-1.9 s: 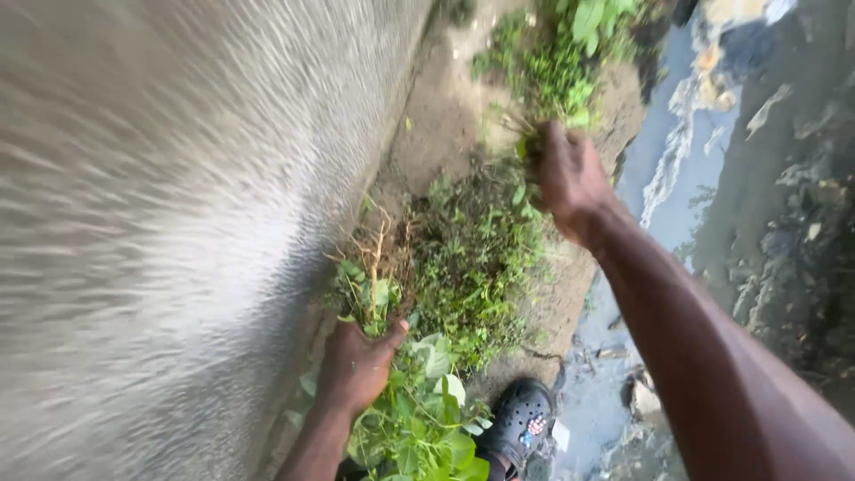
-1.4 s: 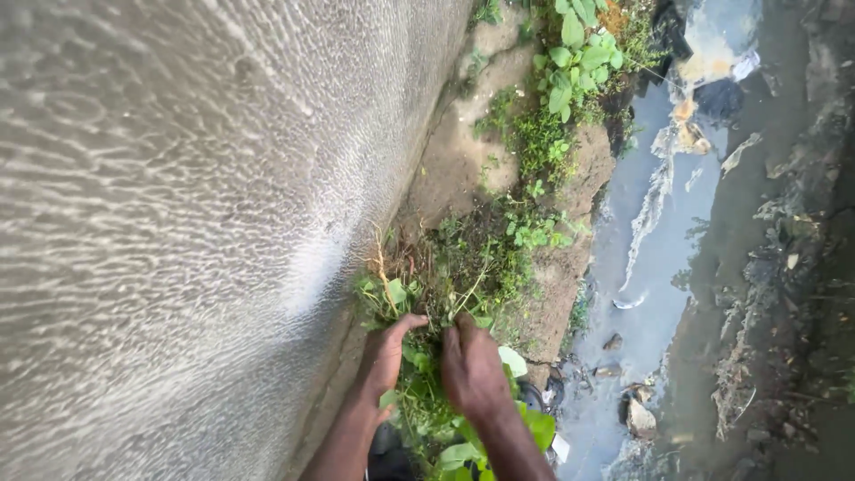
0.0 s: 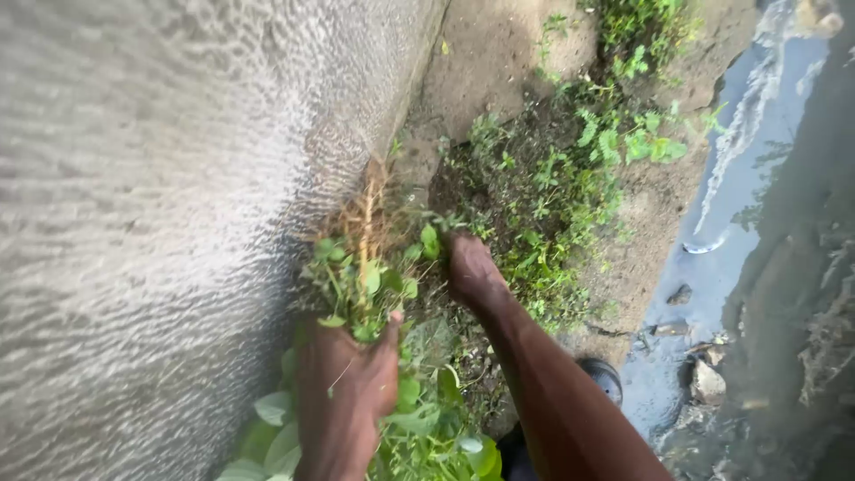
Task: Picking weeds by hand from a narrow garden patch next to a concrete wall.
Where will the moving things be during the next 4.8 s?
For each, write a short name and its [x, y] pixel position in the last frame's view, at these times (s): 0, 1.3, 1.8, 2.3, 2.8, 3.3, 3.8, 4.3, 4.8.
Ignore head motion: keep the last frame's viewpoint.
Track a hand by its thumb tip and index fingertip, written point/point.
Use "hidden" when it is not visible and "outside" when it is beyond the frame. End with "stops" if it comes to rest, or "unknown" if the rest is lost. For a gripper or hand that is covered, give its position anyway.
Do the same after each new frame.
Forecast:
bundle of leafy weeds with roots: [374, 347] hidden [372, 364] [382, 365] [404, 376] [400, 374] [421, 339] [428, 318] [421, 315]
handful of small leafy weeds: [432, 240] [402, 204] [542, 268] [532, 252] [532, 275] [597, 205] [568, 230] [584, 189] [540, 237]
right hand: [448, 248]/[439, 241] [427, 197]/[422, 191] [535, 272]/[556, 260] [542, 242]/[525, 253] [560, 245]/[566, 273] [585, 219]/[593, 230] [574, 232]/[574, 245] [545, 192]/[632, 174] [538, 278]/[536, 246]

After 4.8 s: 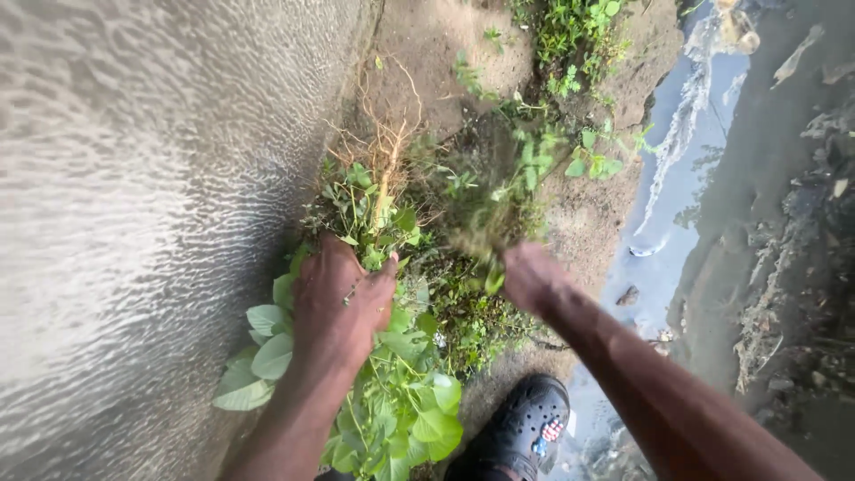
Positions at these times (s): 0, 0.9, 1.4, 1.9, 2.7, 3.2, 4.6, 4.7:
bundle of leafy weeds with roots: [374, 294] [443, 355] [432, 371] [351, 325] [360, 317] [386, 318] [423, 357] [427, 355]
handful of small leafy weeds: [488, 227] [476, 250] hidden hidden hidden hidden hidden hidden
clump of wispy weeds: hidden hidden hidden [465, 153] [506, 239] [501, 219] [534, 258] [482, 286]
left hand: [396, 263]/[362, 267] [444, 266]/[416, 268] [433, 281]/[435, 305] [380, 280]/[331, 291] [393, 287]/[349, 305] [416, 290]/[375, 303] [428, 296]/[404, 329] [427, 292]/[428, 308]
right hand: [488, 264]/[485, 237] [454, 258]/[457, 299] [422, 340]/[433, 294] [432, 206]/[478, 149] [486, 280]/[510, 283] [510, 207]/[507, 214] [512, 268]/[497, 300] [459, 304]/[464, 334]

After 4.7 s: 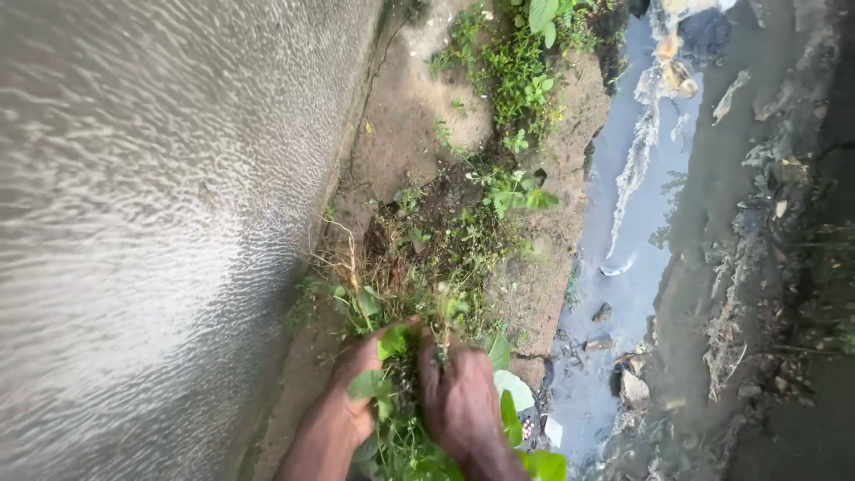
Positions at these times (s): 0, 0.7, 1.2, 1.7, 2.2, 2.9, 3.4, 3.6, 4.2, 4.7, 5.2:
bundle of leafy weeds with roots: [405, 374] [376, 411] [392, 429] [381, 412] [362, 385] [385, 392] [372, 390] [362, 350] [374, 190] [353, 186] [317, 150]
right hand: [429, 335]/[435, 357] [347, 443]/[348, 432] [369, 457]/[419, 415] [528, 466]/[533, 445] outside [556, 431]/[558, 354] [544, 377]/[532, 377] [520, 333]/[542, 311] [618, 237]/[599, 269] [583, 259]/[620, 226] [498, 190]/[482, 167]

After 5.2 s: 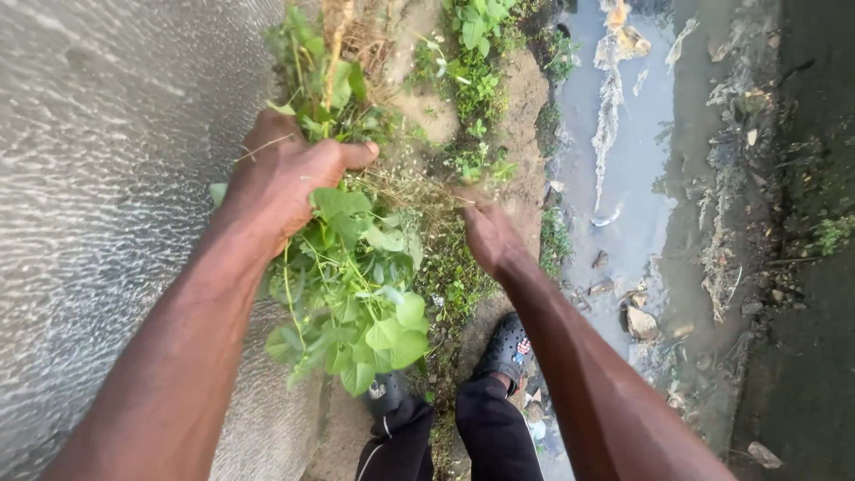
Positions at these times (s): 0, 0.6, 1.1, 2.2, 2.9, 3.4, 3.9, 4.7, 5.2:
bundle of leafy weeds with roots: [337, 194] [331, 195] [350, 186] [415, 271] [438, 250] [443, 251] [453, 252] [397, 340] [385, 297]
small broadleaf weed with reddish root: [501, 170] [501, 170] [501, 170] [501, 170] [544, 190] [568, 189] outside hidden hidden
left hand: [359, 158]/[317, 159] [333, 135]/[305, 143] [359, 127]/[333, 127] [435, 223]/[416, 240] [460, 218]/[436, 220] [463, 223]/[442, 238] [480, 214]/[441, 232] [415, 289]/[405, 305] [403, 248]/[368, 272]
right hand: [464, 199]/[453, 188] [503, 252]/[527, 230] [616, 229]/[650, 171] [499, 269]/[498, 263] [519, 198]/[524, 204] [582, 193]/[574, 208] outside/[838, 120] [430, 314]/[451, 297] [500, 241]/[502, 234]

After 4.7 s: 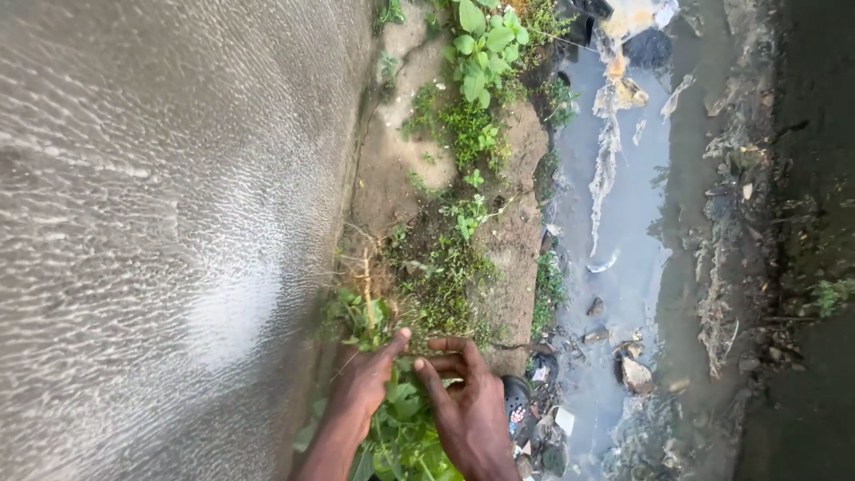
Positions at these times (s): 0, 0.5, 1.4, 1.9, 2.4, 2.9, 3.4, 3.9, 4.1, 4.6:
bundle of leafy weeds with roots: [390, 381] [380, 342] [404, 275] [410, 280] [396, 277] [392, 275] [401, 308] [410, 317] [401, 302] [378, 307]
feathery green weed sprig: hidden hidden [459, 205] [459, 205] [459, 205] [451, 207] [412, 241] hidden hidden hidden
left hand: [406, 335]/[398, 348] [396, 299]/[365, 318] [432, 238]/[392, 244] [433, 248]/[398, 258] [416, 244]/[390, 250] [412, 238]/[379, 234] [410, 255]/[385, 276] [417, 265]/[398, 286] [400, 254]/[387, 267] [387, 260]/[364, 242]
right hand: [418, 360]/[436, 345] [484, 289]/[486, 282] [578, 323]/[579, 332] [498, 284]/[504, 265] [454, 227]/[484, 219] [487, 192]/[475, 201] [417, 274]/[415, 284] [422, 290]/[415, 288] [408, 283]/[399, 274] [447, 286]/[452, 279]

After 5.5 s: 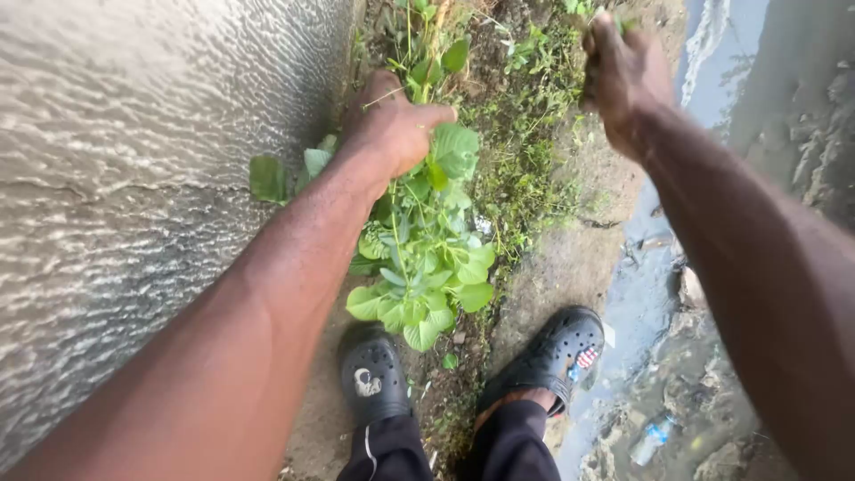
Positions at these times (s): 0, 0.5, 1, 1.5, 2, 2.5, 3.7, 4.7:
bundle of leafy weeds with roots: [417, 174] [438, 154] [408, 187] [406, 186] [411, 170] [419, 156] [432, 143] [453, 143]
small green weed tuft: hidden hidden hidden [571, 110] [602, 89] [604, 31] [564, 56] outside
left hand: [452, 111]/[399, 92] [463, 69]/[467, 81] [441, 133]/[401, 94] [434, 132]/[386, 104] [427, 109]/[381, 101] [437, 97]/[382, 77] [467, 66]/[425, 58] [497, 47]/[437, 52]
right hand: [607, 29]/[584, 62] [499, 96]/[493, 56] [516, 199]/[531, 207] [486, 175]/[533, 159] [575, 101]/[577, 125] [578, 57]/[586, 79] [571, 30]/[566, 51] outside/[558, 28]

